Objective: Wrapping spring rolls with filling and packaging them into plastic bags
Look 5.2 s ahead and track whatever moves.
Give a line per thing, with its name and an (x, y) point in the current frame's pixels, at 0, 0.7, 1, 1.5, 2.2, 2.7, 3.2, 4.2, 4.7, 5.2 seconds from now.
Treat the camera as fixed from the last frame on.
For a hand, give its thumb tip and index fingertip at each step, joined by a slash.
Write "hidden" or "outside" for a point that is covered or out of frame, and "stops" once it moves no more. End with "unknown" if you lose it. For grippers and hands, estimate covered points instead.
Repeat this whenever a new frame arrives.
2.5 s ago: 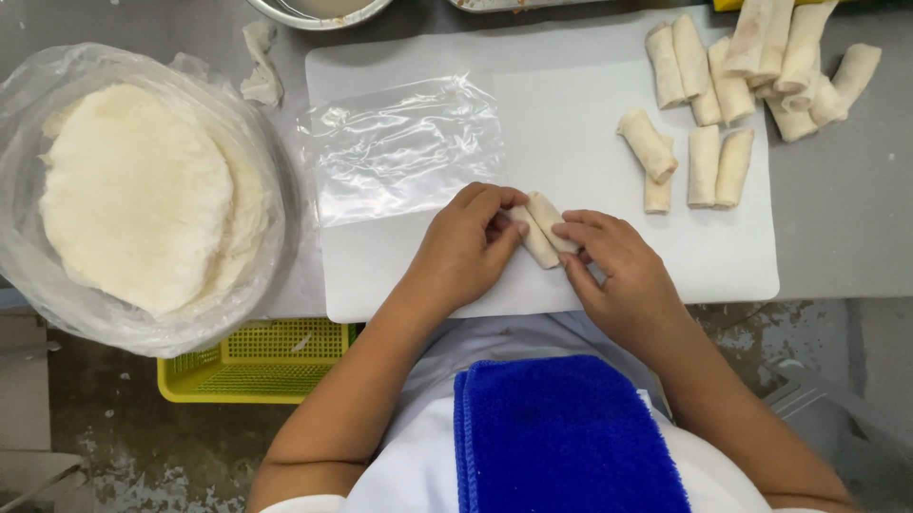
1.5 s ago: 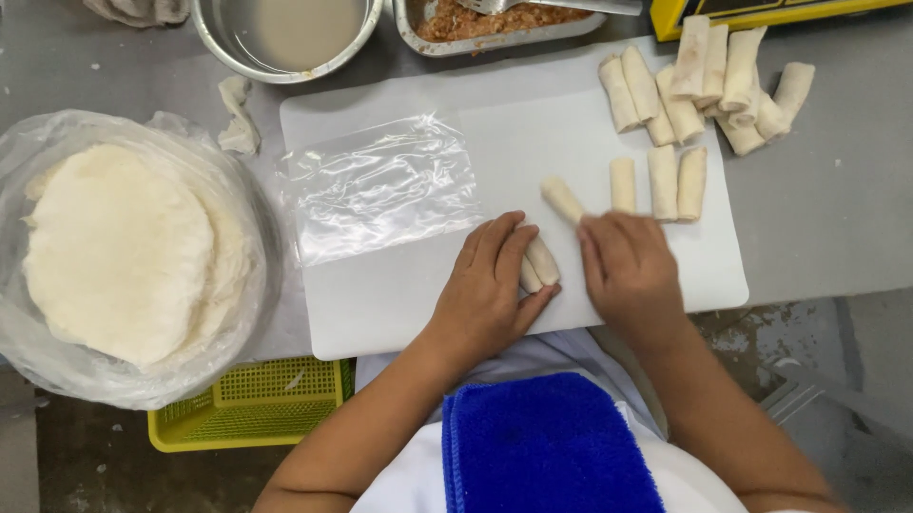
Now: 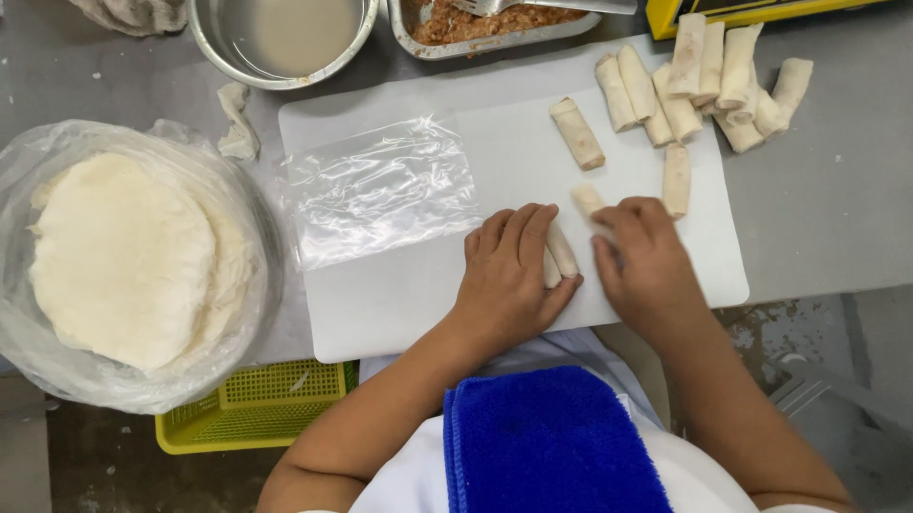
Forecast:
row of spring rolls: (558, 256) (560, 258) (560, 254) (572, 251) (574, 249) (573, 242) (567, 243) (553, 235) stops
pale spring roll: (591, 204) (732, 166) (701, 182) (701, 182) (701, 182) (701, 182) (618, 217) hidden hidden hidden
pale spring roll: (676, 181) (676, 181) (629, 186) (589, 236) (603, 213) (603, 223) (606, 230) hidden hidden hidden
left hand: (573, 276)/(551, 209) (576, 281)/(553, 212) (579, 277)/(552, 208) (595, 283)/(578, 208) (593, 276)/(568, 205) (592, 285)/(595, 215) (535, 308)/(528, 227) (511, 198)/(512, 152) (517, 218)/(516, 158) (514, 248)/(523, 235)
right hand: (602, 235)/(604, 214) (721, 210)/(712, 194) (626, 216)/(635, 198) (605, 261)/(599, 256) (608, 239)/(608, 210) (603, 259)/(599, 242) (621, 241)/(631, 217) (615, 173)/(587, 166) (561, 302)/(554, 283) (562, 302)/(546, 282)

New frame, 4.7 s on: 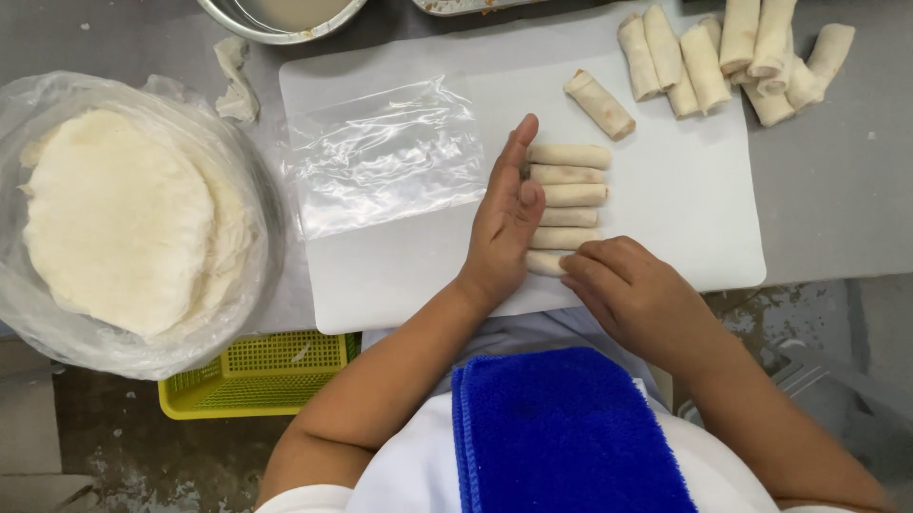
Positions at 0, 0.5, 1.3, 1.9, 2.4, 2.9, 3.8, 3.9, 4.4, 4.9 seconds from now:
left hand: (530, 188)/(531, 124) (523, 222)/(534, 208) (528, 244)/(530, 239) (516, 200)/(541, 192) (515, 197)/(526, 189) (532, 169)/(528, 161) (538, 181)/(531, 130) (537, 178)/(533, 123) (534, 177)/(527, 127) (466, 171)/(465, 139)
right hand: (571, 279)/(565, 259) (572, 279)/(556, 258) (572, 275)/(571, 261) (599, 232)/(595, 213) (596, 192)/(596, 172) (580, 151)/(567, 139) (616, 162)/(601, 124) (610, 161)/(595, 128) (541, 288)/(546, 165) (544, 264)/(546, 165)

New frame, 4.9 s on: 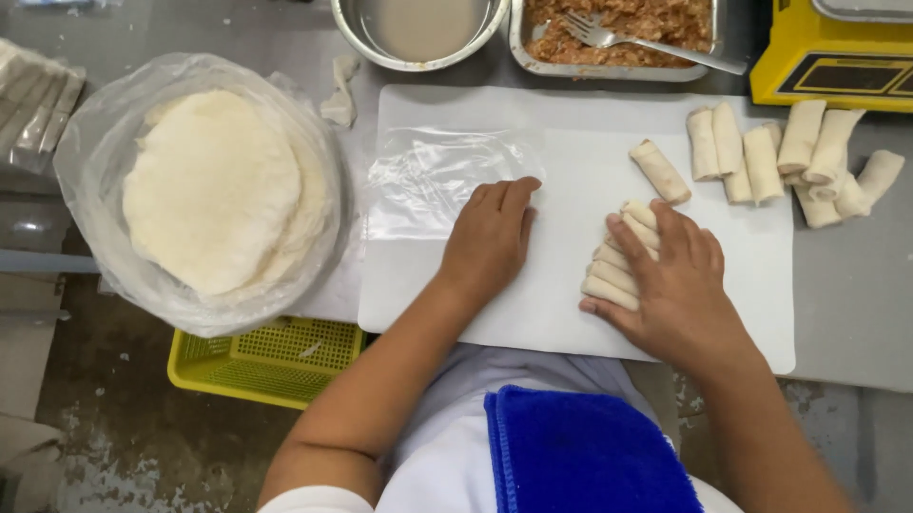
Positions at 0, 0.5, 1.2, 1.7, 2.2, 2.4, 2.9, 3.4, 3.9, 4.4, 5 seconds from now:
clear plastic bag: (449, 181) (449, 185) (445, 192) (439, 193) (443, 192) (450, 190) (442, 193) (446, 192) (454, 193) (440, 189) (443, 199)
row of spring rolls: (622, 258) (594, 281) (538, 270) (531, 260) (524, 250) (524, 261) (504, 255) (502, 251) (498, 253) (493, 249) (486, 271)
left hand: (533, 209)/(539, 181) (512, 261)/(509, 248) (475, 276)/(489, 250) (482, 275)/(480, 267) (490, 291)/(479, 278) (479, 294)/(483, 278) (438, 247)/(436, 213) (465, 262)/(462, 237) (469, 277)/(465, 255) (479, 292)/(469, 277) (439, 313)/(450, 270)
right hand: (585, 308)/(606, 218) (563, 348)/(566, 260) (511, 322)/(540, 260) (495, 336)/(489, 282) (492, 291)/(486, 237) (513, 318)/(524, 252) (478, 302)/(493, 246) (467, 293)/(467, 229) (476, 274)/(493, 222) (478, 280)/(491, 215) (546, 287)/(561, 269)

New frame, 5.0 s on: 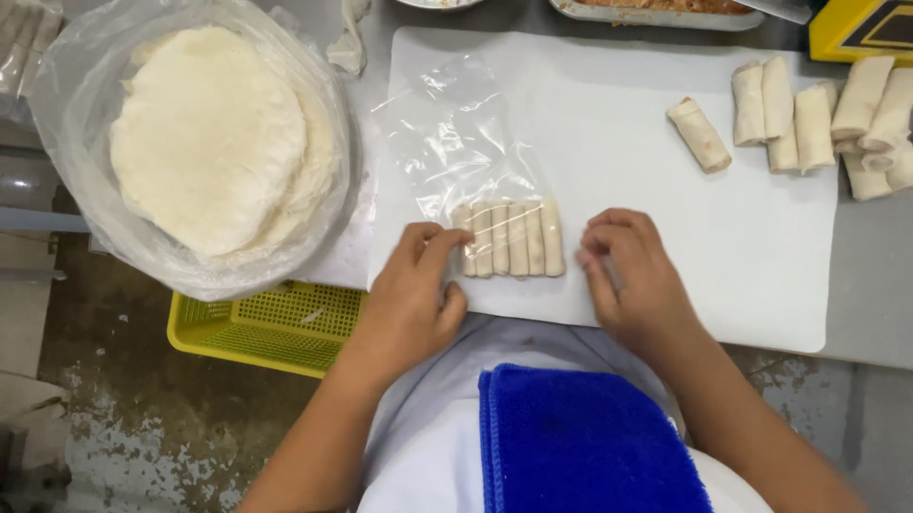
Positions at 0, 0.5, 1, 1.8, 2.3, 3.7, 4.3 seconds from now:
clear plastic bag: (464, 157) (467, 151) (475, 157) (467, 167) (451, 171) stops
row of spring rolls: (508, 238) (524, 233) (519, 210) (490, 214) (476, 214) (474, 181) (473, 188)
left hand: (456, 282)/(469, 235) (566, 265)/(543, 221) (532, 269)/(521, 227) (462, 278)/(462, 277) (463, 288)/(465, 283) (516, 204)/(518, 197) (454, 259)/(463, 220)
right hand: (570, 256)/(586, 237) (561, 216)/(562, 207) (578, 242)/(576, 237) (479, 265)/(484, 227) (473, 260)/(480, 208) (545, 256)/(535, 232) (494, 250)/(505, 170)

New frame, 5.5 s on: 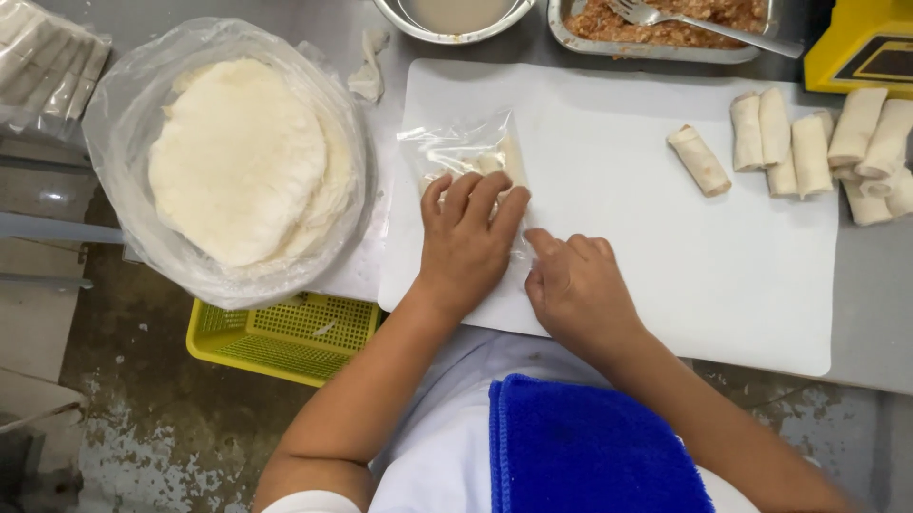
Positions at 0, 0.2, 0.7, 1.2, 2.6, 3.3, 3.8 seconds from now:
clear plastic bag: (471, 192) (479, 198) (478, 207) (501, 221) (500, 219) (504, 226) (495, 226)
row of spring rolls: (475, 178) (478, 192) (479, 200) (477, 211) (470, 207) stops
left hand: (515, 211)/(518, 203) (492, 293)/(509, 279) (512, 311)/(518, 297) (430, 198)/(437, 185) (463, 156)/(467, 143) (504, 182)/(531, 166) (563, 311)/(584, 294)
right hand: (545, 266)/(532, 235) (560, 280)/(559, 269) (500, 293)/(493, 277) (535, 256)/(521, 233) (545, 270)/(511, 221) (529, 247)/(504, 224) (559, 284)/(538, 266)

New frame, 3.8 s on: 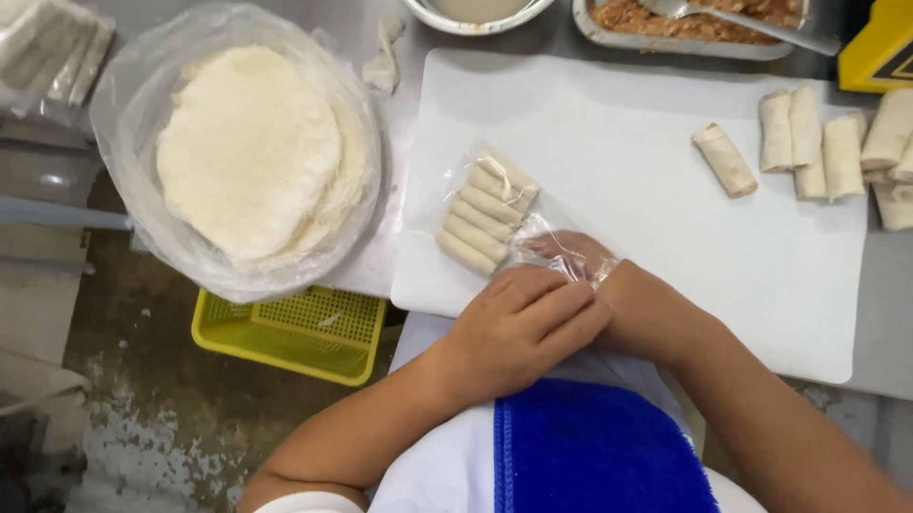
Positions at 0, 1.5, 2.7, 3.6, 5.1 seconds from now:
clear plastic bag: (514, 228) (526, 222) (516, 247) stops
row of spring rolls: (486, 212) (503, 199) (479, 230) stops
left hand: (589, 320)/(611, 302) (434, 202)/(439, 207) (442, 202)/(441, 198) (469, 183)/(471, 174) (448, 222)/(440, 202)
right hand: (575, 287)/(553, 268) (512, 266)/(492, 256) (548, 274)/(511, 243) (559, 252)/(522, 219) (544, 268)/(508, 252)

